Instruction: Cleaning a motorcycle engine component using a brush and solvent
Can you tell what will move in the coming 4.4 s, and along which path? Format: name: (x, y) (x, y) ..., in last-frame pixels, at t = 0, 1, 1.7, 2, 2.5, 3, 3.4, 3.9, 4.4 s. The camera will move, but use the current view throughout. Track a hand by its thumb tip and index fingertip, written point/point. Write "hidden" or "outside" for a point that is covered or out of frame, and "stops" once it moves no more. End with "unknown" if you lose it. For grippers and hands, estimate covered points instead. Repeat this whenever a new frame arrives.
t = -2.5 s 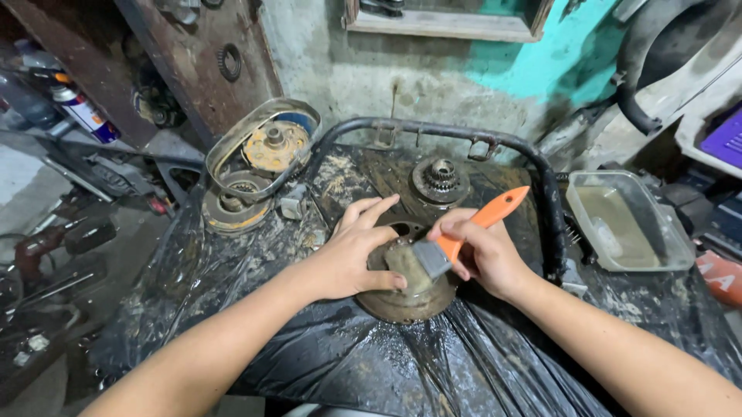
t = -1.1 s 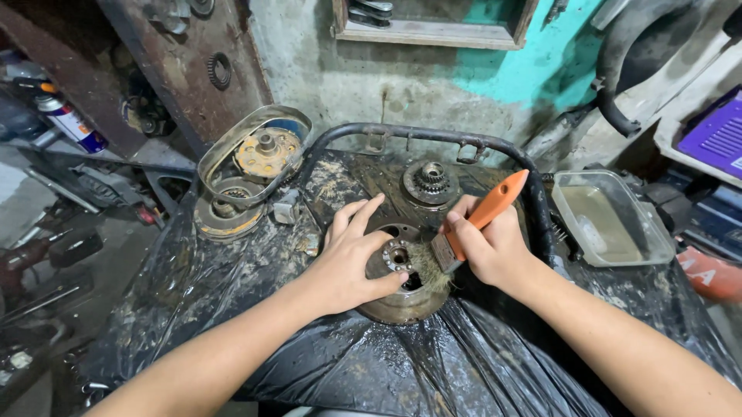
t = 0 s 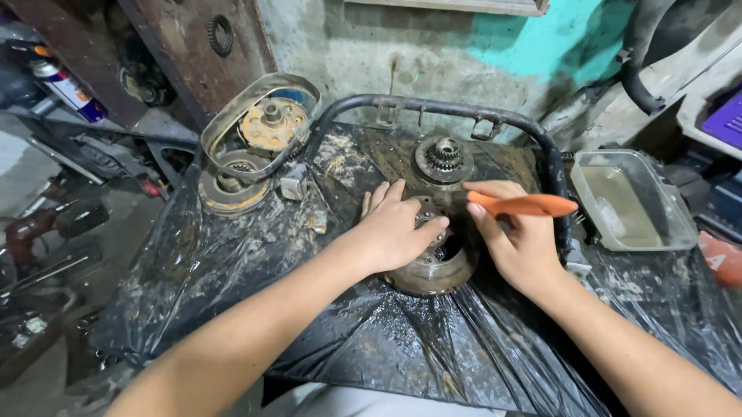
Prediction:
orange-handled paintbrush: (499, 206) (479, 265) (531, 218) (472, 263) (443, 344) (446, 362) (503, 241) (474, 256) (486, 240)
left hand: (448, 224)/(422, 211) (428, 218)/(403, 226) (437, 252)/(418, 221) (426, 254)/(415, 222) (439, 240)/(420, 218) (439, 238)/(420, 218) (422, 203)/(418, 221) (432, 210)/(418, 222) (427, 225)/(414, 222)
right hand: (472, 206)/(469, 187) (448, 264)/(438, 247) (501, 214)/(486, 197) (451, 267)/(438, 251) (429, 333)/(421, 310) (423, 351)/(409, 332) (483, 233)/(478, 204) (456, 253)/(442, 232) (458, 234)/(475, 207)

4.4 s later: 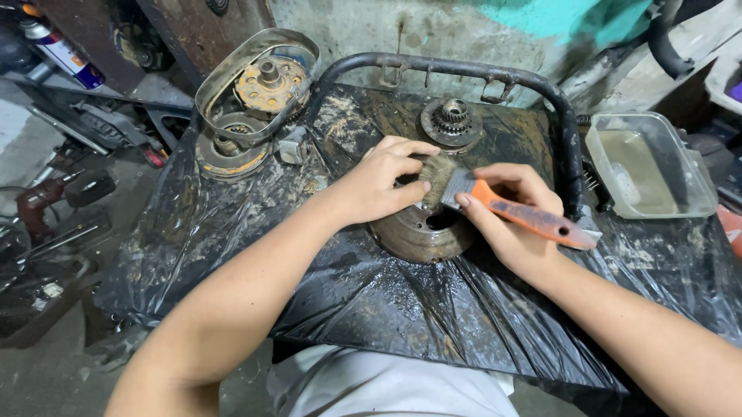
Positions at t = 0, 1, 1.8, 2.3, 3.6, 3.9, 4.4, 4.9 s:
orange-handled paintbrush: (493, 203) (482, 180) (483, 186) (484, 189) (482, 213) (490, 192) (477, 234) (510, 198)
left hand: (431, 188)/(418, 185) (417, 162)/(429, 170) (413, 167)/(425, 176) (415, 165)/(426, 175) (427, 181)/(419, 192) stops
right hand: (463, 196)/(482, 168) (467, 189)/(465, 173) (456, 198)/(460, 168) (444, 199)/(451, 160) (450, 230)/(455, 206) (463, 208)/(472, 176) (448, 254)/(451, 235) (485, 206)/(483, 190)

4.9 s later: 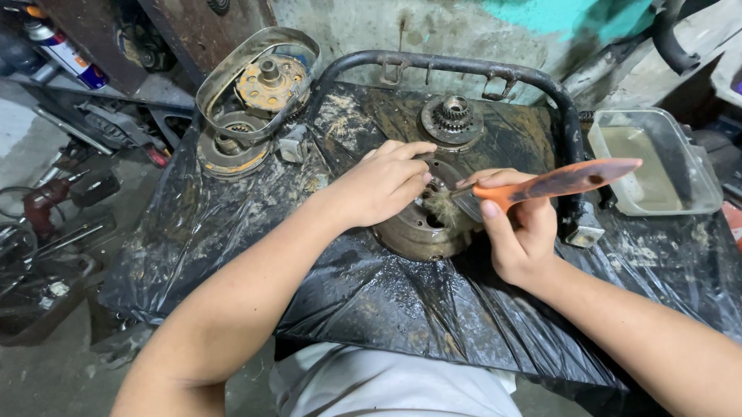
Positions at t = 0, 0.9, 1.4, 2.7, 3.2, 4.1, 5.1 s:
orange-handled paintbrush: (510, 195) (493, 232) (485, 233) (493, 265) (532, 208) (487, 217) (556, 160)
right hand: (486, 203)/(483, 187) (459, 240)/(455, 222) (452, 241)/(451, 222) (464, 270)/(452, 258) (503, 202)/(501, 201) (450, 226)/(452, 212) (538, 150)/(522, 130)

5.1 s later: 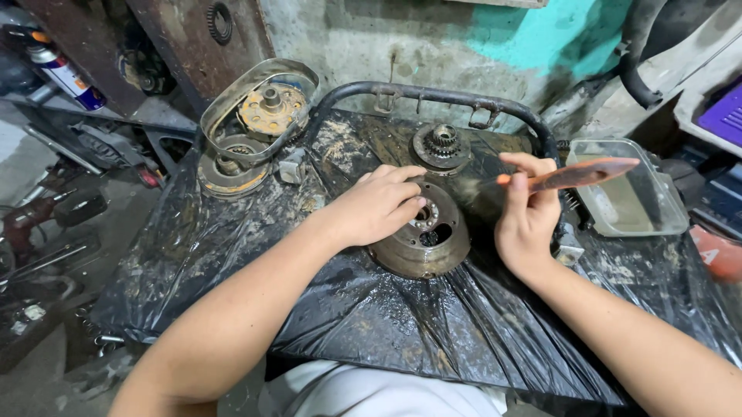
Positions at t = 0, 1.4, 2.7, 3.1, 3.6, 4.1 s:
orange-handled paintbrush: (536, 183) (492, 238) (455, 263) (480, 196) (466, 206) (450, 249)
left hand: (421, 203)/(417, 203) (418, 173)/(414, 191) (400, 155)/(440, 180) (397, 153)/(437, 168) (429, 177)/(434, 168) (421, 175)/(430, 192)
right hand: (519, 174)/(504, 156) (477, 234)/(455, 216) (440, 271)/(415, 243) (469, 188)/(458, 172) (452, 206)/(450, 180) (454, 258)/(415, 232)

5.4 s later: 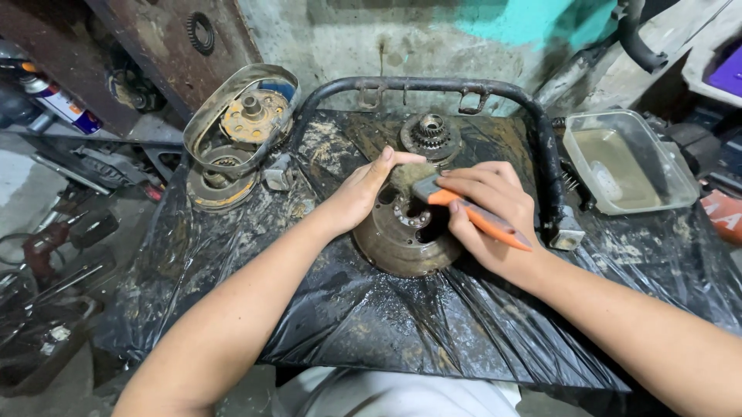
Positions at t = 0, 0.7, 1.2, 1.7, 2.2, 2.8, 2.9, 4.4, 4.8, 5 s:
orange-handled paintbrush: (454, 203) (461, 216) (460, 276) (475, 240) (491, 219) (498, 233) (497, 234) (506, 269) (498, 275) (488, 278)
left hand: (389, 152)/(428, 162) (389, 150)/(424, 160) (391, 152)/(417, 145) (394, 156)/(418, 146) (395, 157)/(419, 149) (398, 159)/(422, 152) (398, 159)/(422, 152) (404, 169)/(387, 179) (399, 181)/(356, 200) (395, 186)/(351, 226)
right hand: (451, 206)/(439, 182) (459, 207)/(444, 201) (452, 269)/(430, 275) (472, 231)/(451, 233) (492, 200)/(476, 212) (497, 212)/(479, 227) (499, 213)/(482, 228) (490, 256)/(483, 278) (484, 262)/(472, 282) (474, 267)/(462, 286)

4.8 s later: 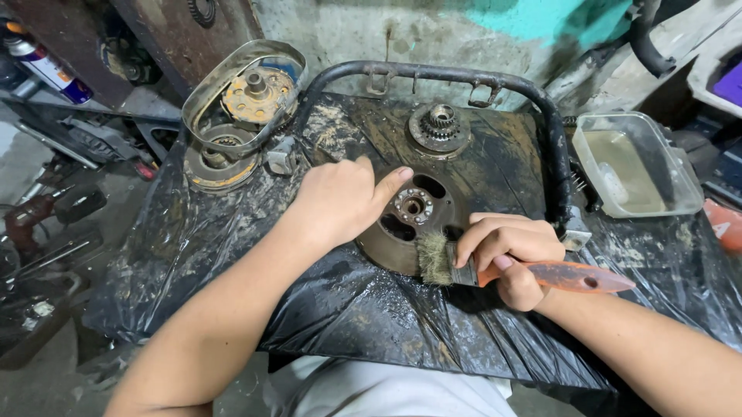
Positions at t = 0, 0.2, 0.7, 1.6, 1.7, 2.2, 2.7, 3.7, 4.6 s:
orange-handled paintbrush: (508, 271) (499, 274) (499, 271) (483, 271) (484, 272) (475, 271) (460, 281) (465, 281) (469, 277)
left hand: (407, 170)/(360, 188) (405, 175)/(354, 215) (390, 137)/(396, 191) (412, 157)/(374, 149) (410, 161)/(369, 150) (428, 176)/(418, 156) (414, 164)/(415, 173) (391, 148)/(397, 147) (380, 144)/(379, 176)
right hand: (495, 257)/(480, 277) (486, 262)/(470, 281) (485, 258)/(472, 277) (478, 252)/(460, 275) (477, 254)/(459, 276) (467, 254)/(452, 273) (452, 267)/(435, 283) (457, 267)/(443, 284) (466, 264)/(447, 281)

